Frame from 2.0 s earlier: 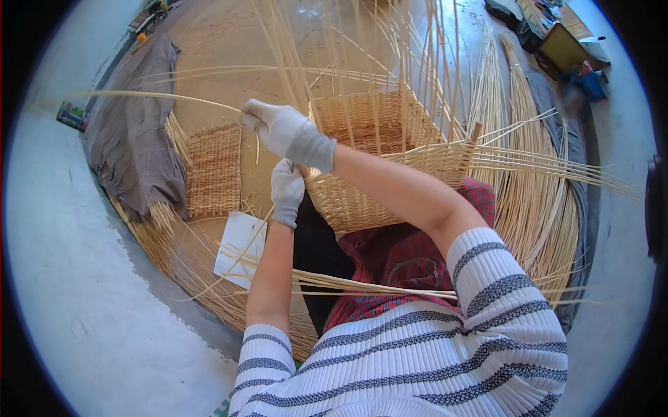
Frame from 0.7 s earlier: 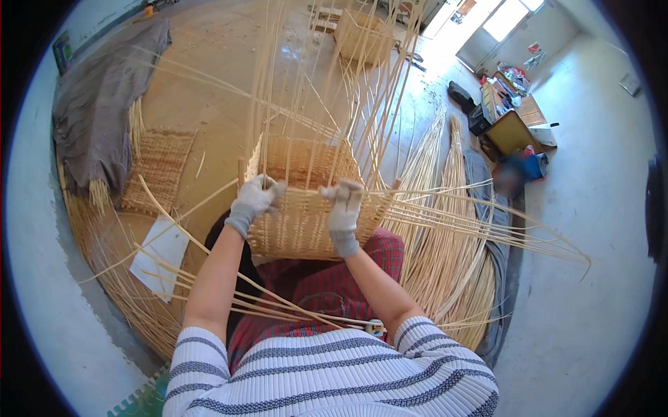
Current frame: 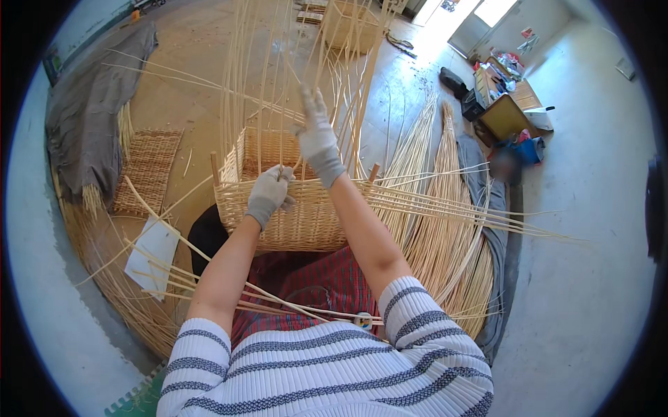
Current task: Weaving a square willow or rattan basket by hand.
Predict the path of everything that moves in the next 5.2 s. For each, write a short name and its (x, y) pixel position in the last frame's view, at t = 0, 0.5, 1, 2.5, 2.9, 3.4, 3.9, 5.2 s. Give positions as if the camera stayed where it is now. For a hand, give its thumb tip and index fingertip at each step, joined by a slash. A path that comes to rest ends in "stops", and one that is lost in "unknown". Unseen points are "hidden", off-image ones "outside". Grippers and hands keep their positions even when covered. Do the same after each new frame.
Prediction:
long willow rod: (304, 94) (424, 198) (430, 208) hidden hidden hidden hidden hidden
long willow rod: hidden hidden hidden (184, 286) (319, 161) (235, 91) (396, 151) (331, 123)
left hand: (292, 173)/(291, 178) (324, 172)/(321, 163) (336, 178)/(330, 177) (200, 154)/(218, 167) (210, 158)/(224, 169) (232, 181)/(228, 174) (245, 167)/(228, 175) (312, 175)/(307, 183)
right hand: (318, 128)/(322, 106) (385, 176)/(390, 170) (379, 209)/(376, 203) (197, 273)/(203, 260) (285, 176)/(284, 175) (241, 125)/(242, 105) (294, 172)/(288, 170) (344, 145)/(352, 126)

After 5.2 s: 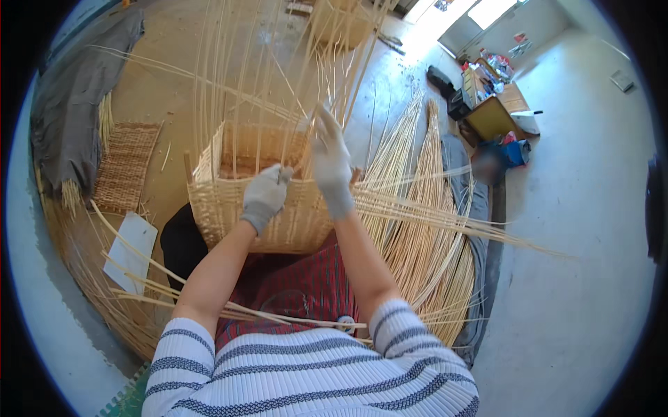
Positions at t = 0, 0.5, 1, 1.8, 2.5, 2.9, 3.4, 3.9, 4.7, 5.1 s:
square wicker basket in progress: (265, 192) (264, 190) (273, 186) (226, 180) (216, 247) (223, 236) (218, 221) (252, 255) (263, 185) (279, 179)
long willow rod: (311, 120) (363, 171) hidden hidden hidden hidden hidden hidden hidden hidden
left hand: (290, 175)/(284, 182) (318, 194)/(331, 166) (261, 189)/(261, 170) (312, 305)/(289, 267) (352, 233)/(341, 191) (341, 207)/(348, 176) (82, 300)/(43, 280) outside/(139, 337) (188, 181)/(175, 173) (221, 124)/(197, 134)
right hand: (325, 144)/(334, 124) (380, 163)/(387, 152) (279, 245)/(275, 240) (281, 233)/(266, 222) (420, 223)/(385, 194) (394, 163)/(362, 163) (401, 184)/(406, 197) (349, 239)/(354, 225) (338, 193)/(347, 182) (350, 132)/(349, 138)

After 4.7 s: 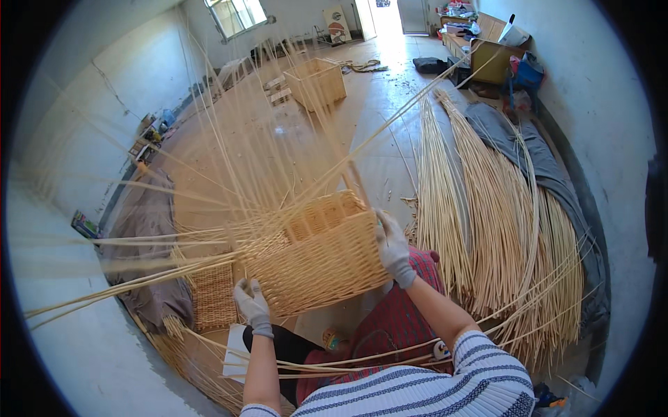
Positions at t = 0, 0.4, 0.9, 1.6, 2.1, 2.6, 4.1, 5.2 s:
square wicker basket in progress: (313, 253) (328, 243) (330, 248) (326, 248) (315, 257) (314, 249) (315, 256) (316, 256)
long willow rod: hidden hidden hidden hidden hidden (312, 191) (457, 199) (357, 165)
left hand: (253, 277)/(243, 275) (257, 225)/(248, 240) (253, 228)/(247, 245) (251, 235)/(239, 242) (265, 279)/(251, 274) (258, 221)/(250, 220) (362, 270)/(359, 264) (362, 233)/(365, 243)
right hand: (376, 227)/(383, 213) (357, 172)/(363, 177) (355, 168)/(364, 177) (357, 170)/(365, 175) (369, 206)/(374, 208) (288, 206)/(287, 200) (433, 214)/(433, 210) (367, 167)/(364, 163)

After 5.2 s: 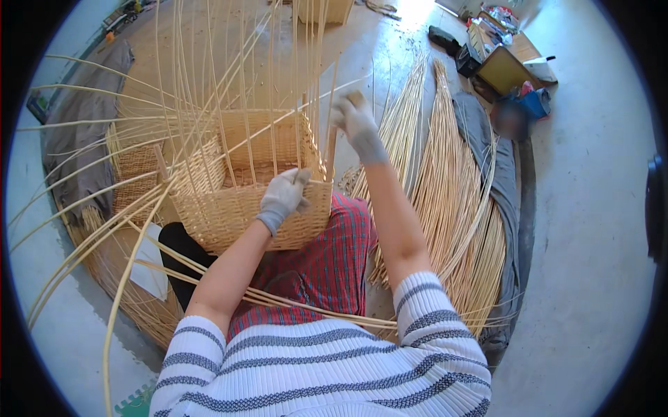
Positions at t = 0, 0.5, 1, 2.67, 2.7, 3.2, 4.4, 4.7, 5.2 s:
long willow rod: (332, 99) (401, 162) (341, 196) (333, 114) (333, 114) (333, 114) hidden hidden hidden
long willow rod: hidden hidden hidden (298, 314) (299, 312) (308, 210) (389, 157) (276, 80) (414, 192)
left hand: (308, 173)/(307, 183) (333, 190)/(330, 152) (332, 190)/(328, 158) (239, 280)/(238, 270) (237, 279)/(236, 269) (237, 224)/(238, 220) (296, 188)/(289, 192) (290, 174)/(285, 187) (297, 179)/(290, 190)
right hand: (342, 107)/(341, 101) (398, 164)/(385, 157) (356, 196)/(347, 194) (261, 307)/(266, 300) (267, 307)/(273, 301) (352, 220)/(355, 203) (366, 160)/(370, 158) (290, 85)/(295, 70) (383, 185)/(374, 180)

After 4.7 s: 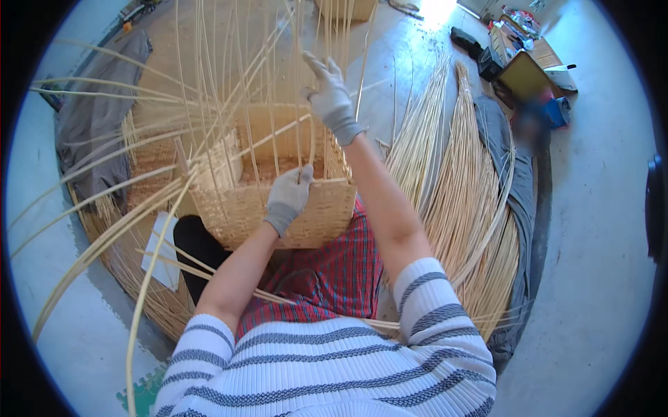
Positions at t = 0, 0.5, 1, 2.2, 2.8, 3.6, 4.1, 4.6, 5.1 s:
long willow rod: (310, 73) (443, 197) (469, 183) (469, 183) (469, 183) (469, 183) (469, 183) (434, 201) (318, 299)
long willow rod: hidden hidden (291, 284) (450, 178) (345, 148) (464, 154) (449, 185) (443, 200) (443, 200)
left hand: (312, 169)/(306, 182) (320, 175)/(312, 185) (265, 257)/(268, 248) (293, 174)/(287, 175) (298, 172)/(290, 186) (340, 170)/(340, 177) (343, 171)/(337, 145) (345, 193)/(350, 152) (341, 189)/(343, 169)
right hand: (317, 79)/(322, 64) (406, 185)/(397, 181) (302, 289)/(307, 283) (382, 180)/(385, 178) (362, 140)/(374, 120) (403, 152)/(412, 145) (401, 148)/(413, 140) (400, 183)/(413, 182) (331, 156)/(341, 138)

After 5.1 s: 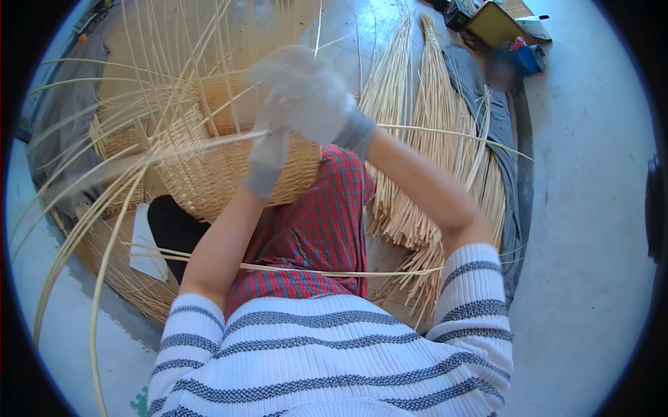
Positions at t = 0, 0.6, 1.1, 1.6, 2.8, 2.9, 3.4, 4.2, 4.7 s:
square wicker basket in progress: (232, 148) (240, 143) (233, 149) (233, 149) (232, 140) (234, 140) (234, 141) (241, 135) (245, 137)
long willow rod: (214, 141) (318, 24) hidden hidden hidden hidden hidden hidden hidden
long willow rod: hidden hidden (285, 259) (300, 234) (380, 115) (382, 114) (223, 51) (400, 107) (398, 130)
long willow rod: hidden hidden (294, 262) (313, 239) (323, 249) stops
left hand: (306, 130)/(305, 111) (367, 69)/(346, 16) (220, 251)/(222, 247) (240, 229)/(243, 226) (231, 137)/(223, 132) (242, 139)/(239, 145) (234, 131)/(235, 146) (252, 115)/(248, 111) (281, 120)/(274, 136)
right hand: (288, 95)/(297, 78) (305, 105)/(322, 102) (264, 171)/(267, 147) (288, 231)/(289, 225) (312, 125)/(317, 125) (309, 124)/(316, 124) (220, 57)/(220, 25) (337, 120)/(352, 110) (311, 76)/(327, 51)

